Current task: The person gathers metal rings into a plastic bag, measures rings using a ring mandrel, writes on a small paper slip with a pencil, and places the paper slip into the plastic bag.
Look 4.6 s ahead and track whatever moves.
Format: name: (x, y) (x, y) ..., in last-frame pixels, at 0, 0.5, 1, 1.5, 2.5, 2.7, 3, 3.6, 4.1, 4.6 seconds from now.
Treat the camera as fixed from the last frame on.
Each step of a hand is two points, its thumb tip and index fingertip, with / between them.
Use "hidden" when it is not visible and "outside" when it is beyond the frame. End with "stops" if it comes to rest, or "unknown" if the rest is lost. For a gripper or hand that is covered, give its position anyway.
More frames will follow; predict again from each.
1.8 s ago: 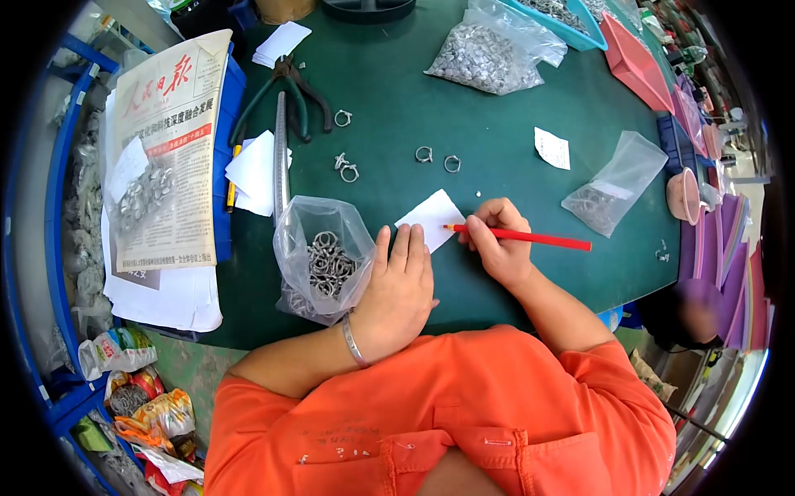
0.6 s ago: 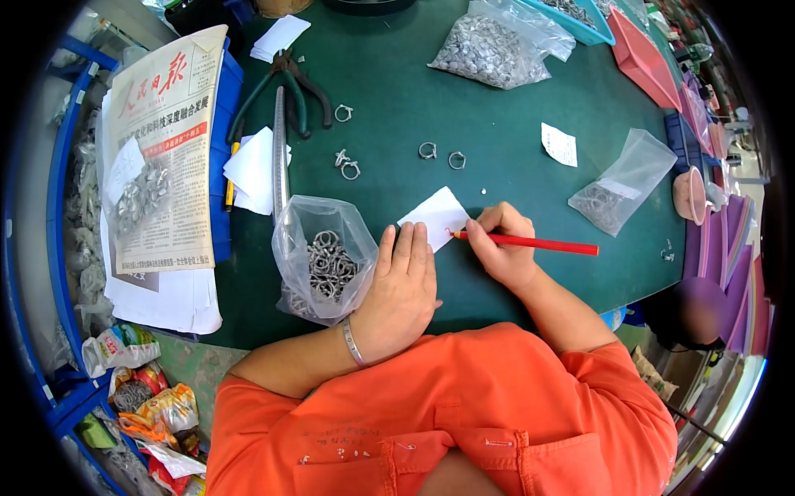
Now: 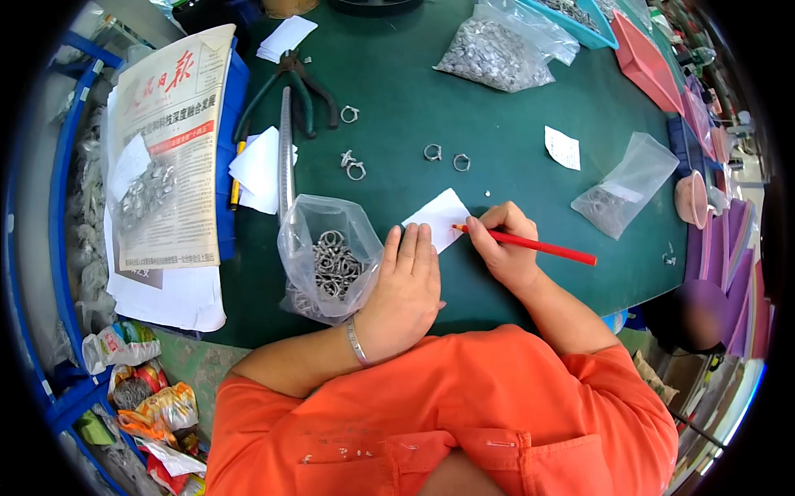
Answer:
red pencil: (527, 243) (526, 242) (525, 245) (529, 246) (494, 222) (490, 224) (488, 227) (488, 230) stops
right hand: (468, 219)/(486, 230) (466, 219)/(487, 231) (463, 218)/(485, 229) (466, 220)/(488, 231) (425, 206)/(449, 218) (421, 209)/(445, 218) stops

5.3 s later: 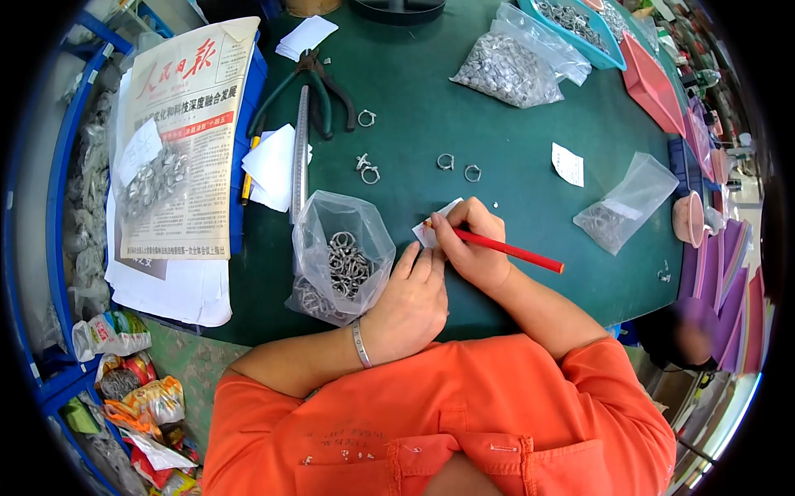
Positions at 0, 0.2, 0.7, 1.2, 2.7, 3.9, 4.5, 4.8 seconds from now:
red pencil: (496, 244) (500, 242) (534, 234) (548, 265) (553, 294) (567, 280) (571, 272) (542, 290)
metal ring mandrel: (301, 150) (301, 150) (301, 150) (287, 103) (470, 150) (451, 179) (461, 165) (462, 181)
silver metal ring: (366, 119) (366, 119) (366, 119) (366, 119) (382, 83) (438, 162) (438, 142) (379, 109)
left hand: (437, 314)/(437, 270) (437, 315)/(437, 270) (353, 163)/(333, 153) (282, 140)/(272, 125) (352, 74)/(374, 78) (423, 184)/(416, 127) (424, 148)/(435, 126) (376, 117)/(382, 107)
right hand: (434, 216)/(454, 228) (434, 219)/(455, 230) (484, 195)/(463, 211) (507, 227)/(486, 231) (506, 248)/(504, 214) (520, 244)/(512, 225) (523, 242)/(510, 219) (515, 250)/(523, 221)

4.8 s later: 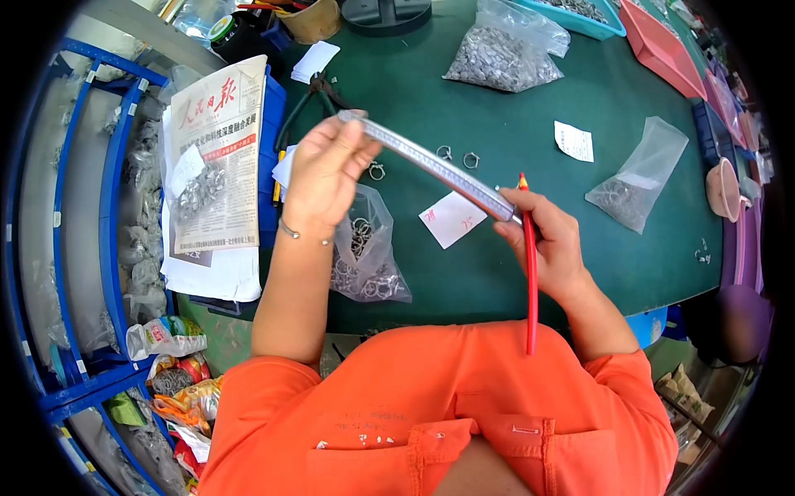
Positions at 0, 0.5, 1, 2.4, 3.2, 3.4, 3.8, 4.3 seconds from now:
red pencil: (530, 263) (523, 194) (334, 158) (484, 177) (459, 198) (467, 222) (433, 211) (479, 263)
white paper slip with red writing: (452, 218) (452, 218) (452, 218) (452, 218) (452, 218) (445, 225) (366, 189) (385, 218)
clear plastic bag of metal rings: (365, 252) (365, 252) (365, 252) (351, 273) (349, 258) (374, 253) (399, 258) (419, 292)
metal ring mandrel: (435, 165) (396, 112) (300, 110) (317, 126) stops
silver metal ring: (443, 154) (443, 154) (443, 154) (414, 179) hidden hidden hidden hidden
left hand: (352, 123)/(360, 114) (392, 182)/(379, 163) (406, 172)/(395, 157) (346, 237)/(354, 231) (325, 288)/(328, 277) (359, 314)/(366, 298) (362, 268)/(374, 256) (365, 287)/(373, 278)
right hand: (499, 225)/(504, 195) (451, 157)/(448, 138) (310, 140)/(313, 125) (419, 177)/(416, 173) (421, 205)/(424, 183) (459, 207)/(444, 197) (383, 211)/(399, 190) (443, 251)/(425, 261)

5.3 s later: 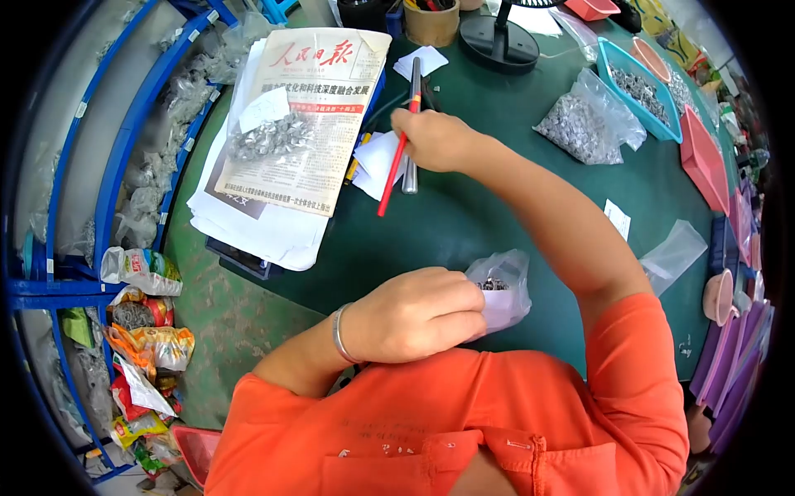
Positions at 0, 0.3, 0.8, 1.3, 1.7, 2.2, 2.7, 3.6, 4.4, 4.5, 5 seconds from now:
red pencil: (397, 159) (390, 177) stops
white paper slip with red writing: (497, 305) (475, 294) (514, 297) (551, 298) (540, 311) (542, 329) (530, 309) (495, 308) (488, 316) stops
clear plastic bag of metal rings: (499, 293) (477, 290) (515, 251) (554, 281) (557, 299) (557, 316) (542, 308) (503, 302) (497, 314) stops
clear bag with a few small metal parts: (672, 255) (672, 255) (672, 255) (672, 255) (650, 268) (623, 227) (532, 253) (499, 252) (504, 282) stops
clear bag full of silver pieces: (589, 122) (589, 122) (589, 122) (589, 122) (589, 122) (589, 122) (589, 122) (605, 132) (525, 218) stops
white paper note with dark writing: (617, 219) (617, 219) (617, 219) (617, 219) (617, 219) (617, 219) (617, 219) (617, 219) (614, 219) (623, 219) (629, 252)
left hand: (467, 334)/(475, 324) (438, 283)/(441, 267) (482, 292)/(463, 280) (522, 311)/(522, 219) (533, 294)/(538, 288) (531, 331)/(540, 308) (524, 283)/(526, 284) (497, 240)/(490, 254) (488, 220)/(504, 237) (489, 222)/(504, 234) (493, 222)/(507, 230)
right hand: (413, 143)/(403, 131) (471, 253)/(468, 229) (540, 298)/(542, 292) (676, 286)/(695, 279) (672, 261)/(664, 251) (661, 240)/(649, 235) (560, 275)/(560, 260) (631, 129)/(624, 119) (613, 224)/(623, 214) (622, 225)/(623, 221) (639, 255)/(632, 235)

